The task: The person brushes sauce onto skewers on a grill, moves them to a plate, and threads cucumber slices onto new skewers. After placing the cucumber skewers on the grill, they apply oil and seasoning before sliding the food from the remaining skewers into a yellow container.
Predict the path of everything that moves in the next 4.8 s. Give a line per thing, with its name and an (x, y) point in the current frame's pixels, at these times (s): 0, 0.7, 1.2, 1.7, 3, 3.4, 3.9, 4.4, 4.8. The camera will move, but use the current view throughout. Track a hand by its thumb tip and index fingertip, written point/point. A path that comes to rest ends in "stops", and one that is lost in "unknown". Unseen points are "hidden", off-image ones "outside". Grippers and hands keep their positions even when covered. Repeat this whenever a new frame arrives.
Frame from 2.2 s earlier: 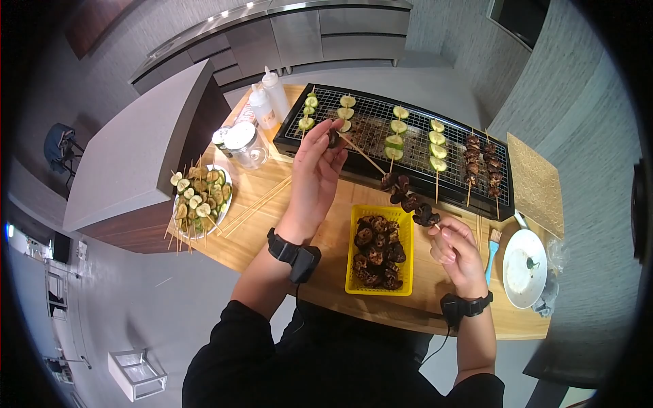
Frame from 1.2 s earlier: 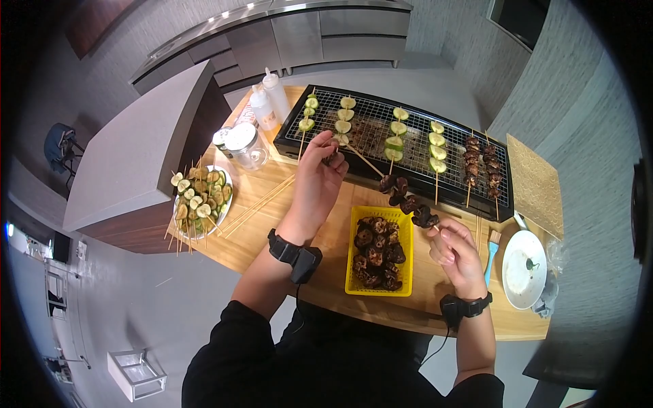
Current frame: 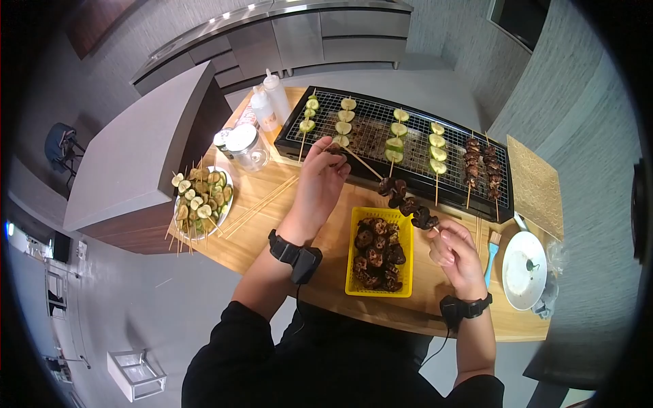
brown shiitake mushroom: (336, 157) (337, 155) (336, 157) (337, 150) (334, 137) stops
left hand: (336, 157)/(330, 138) (336, 149)/(337, 135) (337, 152)/(335, 137) (327, 150)/(333, 132) (321, 138)/(326, 119) stops

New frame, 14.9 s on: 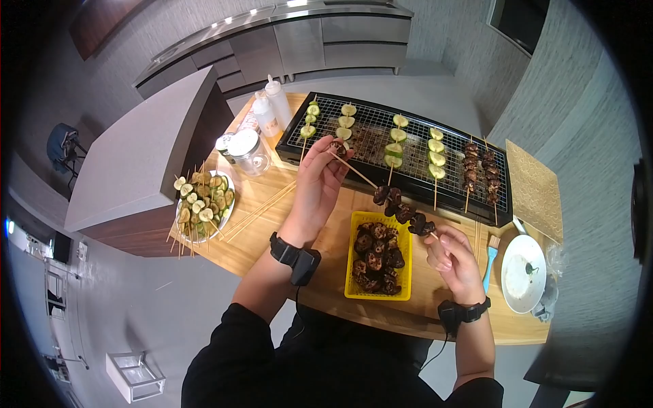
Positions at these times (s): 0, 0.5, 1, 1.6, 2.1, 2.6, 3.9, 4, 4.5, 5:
brown shiitake mushroom: (338, 149) (342, 153) (340, 145) (332, 136) (334, 136) (336, 137) (337, 139) (336, 139) stops
left hand: (329, 150)/(331, 138) (334, 153)/(336, 141) (329, 149)/(333, 132) (327, 147)/(326, 127) (329, 147)/(324, 127) (331, 148)/(328, 127) stops

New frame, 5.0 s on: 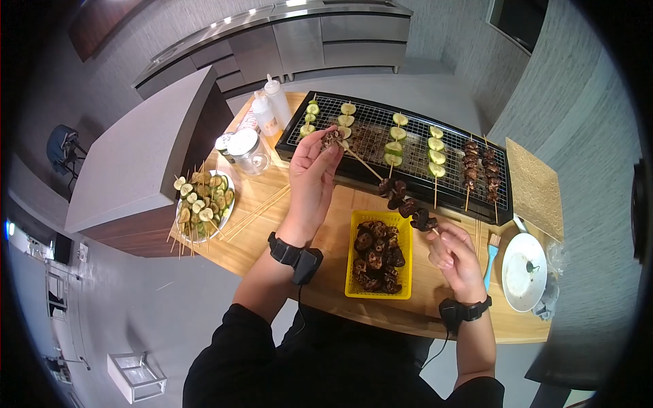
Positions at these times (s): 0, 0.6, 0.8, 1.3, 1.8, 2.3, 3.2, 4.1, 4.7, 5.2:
wooden skewer of mushrooms: (396, 193) (402, 191) (406, 191) (412, 190) (424, 187) (426, 198) (415, 194) (398, 198) stops
brown shiitake mushroom: (332, 140) (338, 144) (337, 145) (336, 148) (336, 151) (336, 154) (346, 157) (336, 149) (333, 156) (324, 142)
left hand: (332, 148)/(326, 130) (337, 149)/(335, 133) (338, 149)/(338, 132) (332, 151)/(332, 134) (341, 165)/(327, 130) (344, 168)/(328, 135) (354, 168)/(353, 141) (336, 160)/(331, 136) (343, 170)/(331, 144) (309, 148)/(319, 129)
right hand: (444, 234)/(430, 232) (443, 228)/(435, 230) (446, 222)/(439, 225) (458, 216)/(449, 222) (468, 214)/(461, 221) (476, 219)/(469, 224) (467, 216)/(459, 224) (443, 224)/(434, 232) (440, 224)/(436, 229) (449, 223)/(441, 229)

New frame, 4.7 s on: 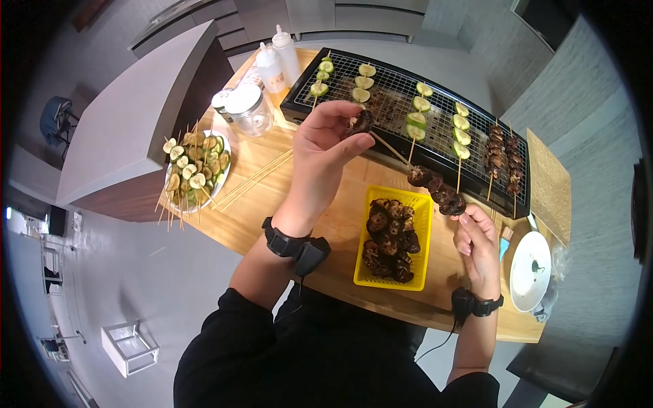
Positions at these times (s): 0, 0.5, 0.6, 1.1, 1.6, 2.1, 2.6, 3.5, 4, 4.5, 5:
wooden skewer of mushrooms: (419, 176) (425, 177) (425, 177) (425, 174) (430, 173) (427, 172) (419, 173) (440, 161) (446, 157) (443, 156) (441, 154)
brown shiitake mushroom: (358, 122) (347, 104) (347, 103) (354, 108) (359, 110) (368, 122) (407, 157) (432, 145) (438, 141) stops
brown shiitake mushroom: (388, 245) (388, 245) (388, 245) (388, 245) (388, 245) (388, 245) (388, 245) (389, 245) (389, 245) (389, 245) (367, 127)
left hand: (369, 140)/(356, 106) (328, 109)/(342, 87) (327, 110)/(342, 87) (338, 115)/(347, 89) (351, 122)/(351, 91) (375, 139)/(363, 93) (406, 177)/(401, 118) (403, 249)/(410, 232) (393, 259)/(403, 245) (395, 256)/(411, 243) (353, 119)/(361, 106)
right hand: (464, 214)/(458, 218) (474, 215)/(465, 220) (475, 215)/(466, 221) (477, 216)/(465, 222) (478, 214)/(467, 217) (474, 216)/(464, 216) (463, 219)/(454, 220) (484, 214)/(471, 215) stops

